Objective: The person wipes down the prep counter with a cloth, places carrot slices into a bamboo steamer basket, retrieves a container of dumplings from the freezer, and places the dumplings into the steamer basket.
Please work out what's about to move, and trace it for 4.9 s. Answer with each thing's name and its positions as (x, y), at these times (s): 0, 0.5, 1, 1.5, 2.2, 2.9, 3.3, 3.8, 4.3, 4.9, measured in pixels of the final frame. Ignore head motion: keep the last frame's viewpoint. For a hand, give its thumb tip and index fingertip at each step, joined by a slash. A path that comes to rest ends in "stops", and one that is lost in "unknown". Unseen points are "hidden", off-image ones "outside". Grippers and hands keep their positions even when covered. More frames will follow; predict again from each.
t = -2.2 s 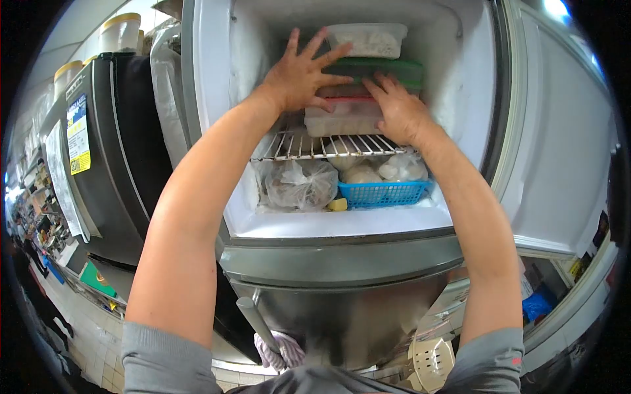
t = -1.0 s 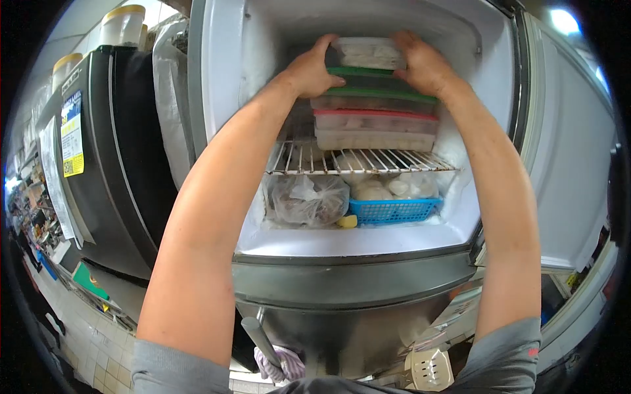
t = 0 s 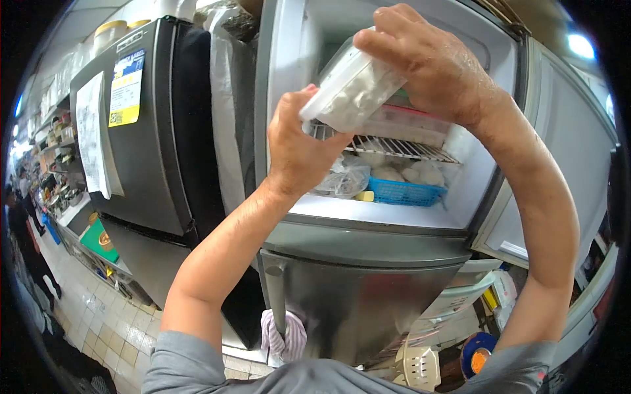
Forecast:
small clear lidded food tub: (353, 87) (321, 114) (329, 92) (328, 106) (326, 124) (326, 124) (326, 124) hidden hidden hidden
stacked green-lidded containers: (399, 97) (399, 97) (385, 86) (412, 94) (414, 80) (405, 68) hidden hidden hidden hidden
large clear dumpling container: (409, 120) (409, 120) (409, 120) (409, 120) (399, 108) (404, 93) (473, 111) (505, 165) hidden (120, 335)
pink square lid: (409, 110) (409, 110) (409, 110) (409, 110) (398, 99) (405, 82) (471, 98) (505, 143) hidden (112, 325)
left hand: (355, 125)/(320, 98) (329, 168)/(317, 135) (347, 148)/(343, 126) (366, 105)/(379, 87) (374, 89)/(381, 70) (367, 108)/(386, 59) (388, 110)/(381, 72) (348, 80)/(349, 80) (92, 224)/(108, 204) (82, 322)/(82, 318)
right hand: (395, 66)/(377, 41) (331, 89)/(317, 83) (402, 84)/(396, 68) (433, 114)/(424, 106) (411, 114)/(405, 88) (437, 103)/(429, 80) (485, 72)/(484, 45) (530, 108)/(538, 74) (315, 222)/(325, 152) (130, 329)/(116, 323)

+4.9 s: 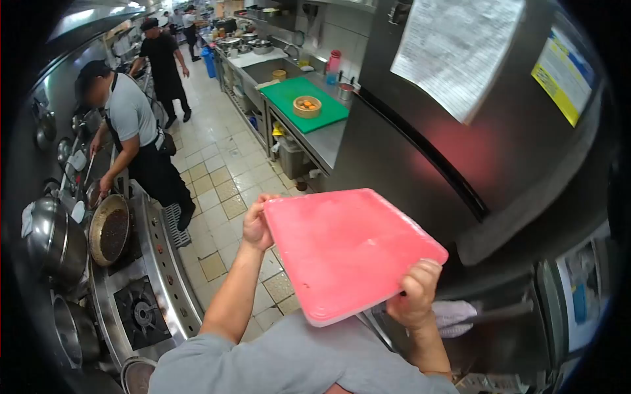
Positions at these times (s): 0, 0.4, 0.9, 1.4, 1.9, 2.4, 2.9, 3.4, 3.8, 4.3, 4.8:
large clear dumpling container: (350, 266) (268, 185) (222, 136) (233, 115) (223, 89) (224, 74) (232, 71) (228, 64) (231, 68) stops
pink square lid: (350, 251) (264, 175) (221, 134) (233, 115) (222, 88) (224, 75) (233, 73) (228, 66) (232, 70) stops
left hand: (264, 204)/(268, 200) (189, 176)/(196, 182) (203, 148)/(206, 145) (217, 117)/(216, 116) (214, 89)/(208, 88) (211, 74)/(210, 74) (217, 69)/(216, 69) (215, 64)/(214, 64) (218, 67)/(216, 67) stops
right hand: (398, 282)/(403, 277) (309, 167)/(307, 155) (252, 116)/(252, 112) (252, 107)/(259, 104) (237, 82)/(243, 79) (236, 67)/(242, 64) (244, 64)/(251, 61) (237, 53)/(242, 53) (239, 61)/(247, 58) (237, 56)/(240, 55) (240, 66)/(246, 63)

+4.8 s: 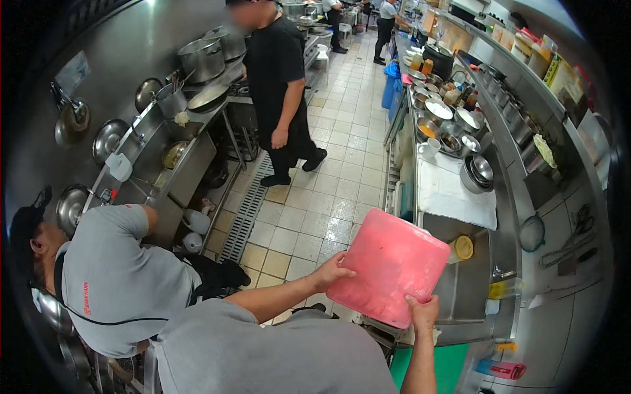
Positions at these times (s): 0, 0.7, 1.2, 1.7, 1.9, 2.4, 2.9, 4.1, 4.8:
large clear dumpling container: (388, 271) (393, 259) (392, 286) (397, 270) (397, 273) (393, 269) (388, 270) (380, 290) outside
pink square lid: (388, 267) (395, 254) (410, 246) (418, 225) (389, 187) (391, 255) (383, 255) (389, 275) outside
handful of white dumplings: hidden hidden hidden (399, 274) (399, 274) (399, 274) (372, 279) (401, 298) (461, 308)
left hand: (354, 275)/(357, 257) (355, 241)/(364, 238) (380, 273)/(403, 267) (379, 224)/(404, 219) (368, 191)/(378, 173) (365, 250)/(380, 241) (357, 262)/(376, 242) (347, 268)/(364, 269) (355, 376)/(379, 377)
right hand: (409, 296)/(423, 298) (418, 297)/(426, 281) (421, 294)/(437, 275) (416, 311)/(431, 287) (419, 317)/(434, 293) (423, 303)/(432, 283) (372, 287)/(376, 275) (400, 317)/(427, 310) outside

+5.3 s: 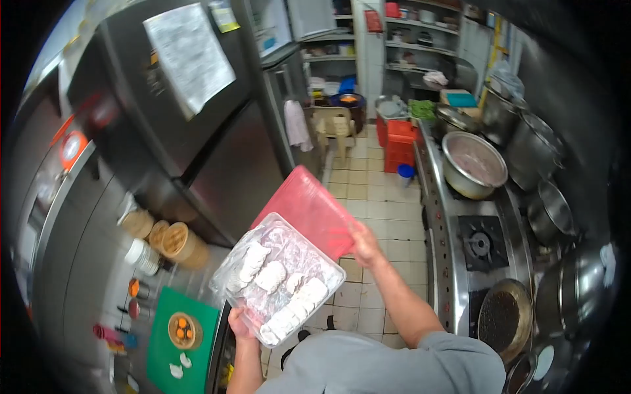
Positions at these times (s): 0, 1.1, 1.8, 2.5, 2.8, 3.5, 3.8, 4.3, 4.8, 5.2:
large clear dumpling container: (279, 280) (348, 198) (348, 135) (335, 64) (301, 27) (248, 10) (244, 10) hidden hidden hidden
pink square lid: (308, 212) (351, 193) (346, 131) (334, 62) (300, 26) (247, 7) (243, 8) hidden hidden hidden
left hand: (239, 315)/(245, 290) (309, 186)/(322, 188) (322, 126)/(328, 135) (316, 74)/(319, 79) (284, 32)/(282, 38) (251, 18)/(242, 13) (251, 17)/(243, 20) unknown
right hand: (345, 228)/(335, 223) (381, 155)/(384, 159) (373, 112)/(373, 119) (354, 50)/(346, 54) (328, 28)/(322, 30) (298, 23)/(293, 24) (313, 28)/(304, 30) unknown

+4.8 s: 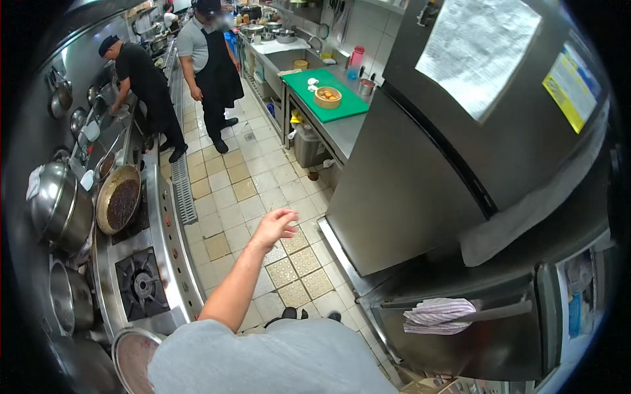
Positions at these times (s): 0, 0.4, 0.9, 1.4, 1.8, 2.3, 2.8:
open bamboo steamer basket with carrot slices: (327, 97) (327, 97) (327, 97) (327, 97) (329, 92) (328, 89) (330, 81)
left hand: (294, 210)/(297, 209) (256, 228)/(251, 225) (206, 219)/(204, 221) (298, 87)/(305, 85) (312, 86)/(324, 88) (313, 84)/(321, 87) (304, 76)/(308, 74)
right hand: (498, 384)/(501, 389) (371, 322)/(378, 326) (313, 135)/(315, 132) (331, 104)/(332, 99) (327, 100)/(331, 101) (325, 99)/(331, 98) (321, 78)/(323, 77)

